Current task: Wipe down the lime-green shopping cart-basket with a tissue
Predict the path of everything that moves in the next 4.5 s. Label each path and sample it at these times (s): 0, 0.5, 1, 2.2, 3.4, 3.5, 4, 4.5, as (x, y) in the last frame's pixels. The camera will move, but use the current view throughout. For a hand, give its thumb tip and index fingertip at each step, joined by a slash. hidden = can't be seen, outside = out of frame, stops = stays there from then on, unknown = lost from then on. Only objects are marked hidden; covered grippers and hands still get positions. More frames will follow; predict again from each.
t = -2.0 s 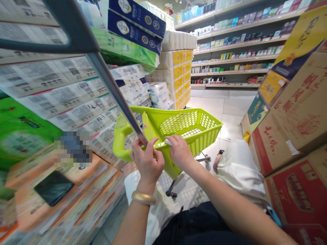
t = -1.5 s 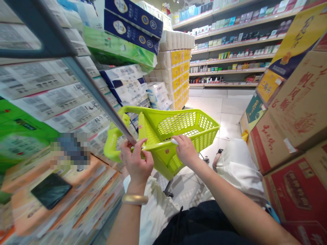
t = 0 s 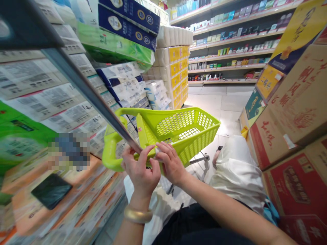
white tissue: (158, 151) (160, 151) (171, 150) (162, 147) (166, 143) (169, 143) (184, 139) (181, 140)
left hand: (150, 157)/(153, 147) (150, 157)/(153, 147) (150, 157)/(153, 147) (151, 157)/(155, 146) (134, 148)/(137, 138) (134, 148)/(136, 137) (144, 150)/(142, 134) (168, 149)/(171, 139)
right hand: (159, 161)/(154, 158) (161, 160)/(156, 156) (174, 153)/(167, 150) (167, 150)/(158, 144) (169, 147)/(163, 142) (173, 145)/(167, 141) (188, 142)/(183, 138) (184, 143)/(179, 138)

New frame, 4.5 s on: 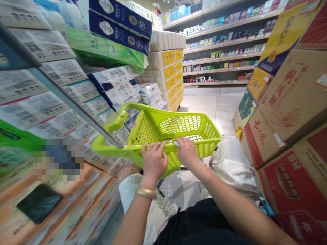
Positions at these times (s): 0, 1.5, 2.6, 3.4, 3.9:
white tissue: (176, 144) (169, 147) (170, 147) (171, 150) (166, 150)
left hand: (163, 153)/(166, 143) (163, 157)/(165, 143) (161, 159)/(163, 147) stops
right hand: (179, 146)/(174, 142) (171, 150)/(166, 145) (175, 150)/(169, 145) (175, 152)/(169, 147) (170, 153)/(164, 148)

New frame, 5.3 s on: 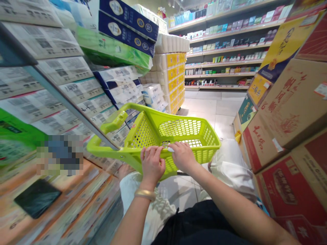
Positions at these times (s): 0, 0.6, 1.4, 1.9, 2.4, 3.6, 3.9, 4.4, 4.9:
lime-green shopping cart: (162, 137) (163, 137) (162, 138) (162, 137) (162, 137) (164, 136) (165, 136) (168, 134) (171, 133)
white tissue: (171, 149) (169, 149) (173, 149) (172, 149) (175, 149) (189, 147) (176, 149) (179, 147) (193, 146)
left hand: (160, 158)/(163, 148) (160, 158)/(163, 148) (160, 158)/(163, 148) (160, 158)/(163, 148) (160, 158)/(163, 148) (162, 157)/(166, 147) (161, 158)/(165, 147) (164, 155)/(168, 145) (163, 152)/(167, 143)
right hand: (174, 151)/(168, 148) (172, 151)/(167, 148) (176, 151)/(172, 148) (175, 153)/(170, 148) (179, 152)/(174, 147) (191, 150)/(186, 147) (180, 152)/(174, 148) (182, 149)/(178, 145) (196, 149)/(191, 145)

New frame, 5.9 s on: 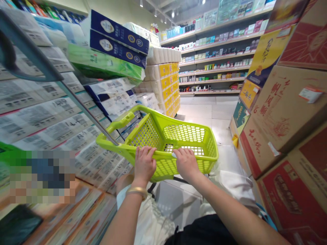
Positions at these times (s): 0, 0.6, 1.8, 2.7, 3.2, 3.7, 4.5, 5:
white tissue: (174, 155) (175, 154) (173, 157) (185, 161) (181, 160) (168, 155) (174, 158) (168, 156)
left hand: (151, 158)/(156, 149) (166, 165)/(171, 148) (163, 162)/(167, 149) stops
right hand: (178, 157)/(173, 152) (180, 157)/(174, 151) (176, 159)/(172, 154) (191, 165)/(184, 157) (186, 163)/(179, 156) (172, 158)/(168, 153) (180, 162)/(174, 155) (172, 159)/(167, 154)

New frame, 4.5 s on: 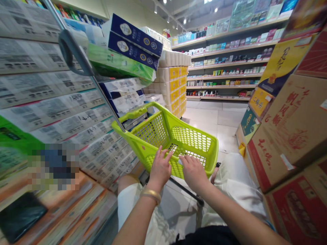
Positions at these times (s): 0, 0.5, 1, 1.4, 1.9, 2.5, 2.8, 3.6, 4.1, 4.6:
white tissue: (180, 161) (174, 159) (179, 161) (188, 167) (177, 162) (172, 160) (189, 171) (186, 169) (191, 173) (196, 174)
right hand: (186, 166)/(180, 158) (178, 162)/(173, 156) (183, 164)/(178, 159) (194, 170)/(186, 162) (180, 166)/(176, 158) (175, 165)/(172, 158) (195, 175)/(187, 164) (191, 173)/(185, 164) (197, 177)/(188, 167) (203, 181)/(193, 169)

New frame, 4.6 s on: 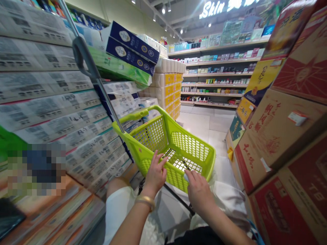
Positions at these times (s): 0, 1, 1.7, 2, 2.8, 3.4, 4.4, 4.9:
white tissue: (186, 177) (174, 182) (179, 178) (164, 183) (173, 176) (166, 180) (163, 184) (174, 180)
left hand: (161, 168)/(169, 158) (154, 168)/(157, 160) (157, 172)/(160, 164) (157, 178)/(160, 170) (158, 174)/(161, 167) (157, 176)/(160, 164) (155, 179)/(160, 168) (157, 180)/(160, 169)
right hand: (193, 184)/(184, 172) (177, 182)/(170, 176) (182, 179)/(175, 172) (168, 184)/(160, 179) (178, 177)/(170, 172) (171, 181)/(163, 176) (169, 185)/(160, 177) (177, 180)/(170, 173)

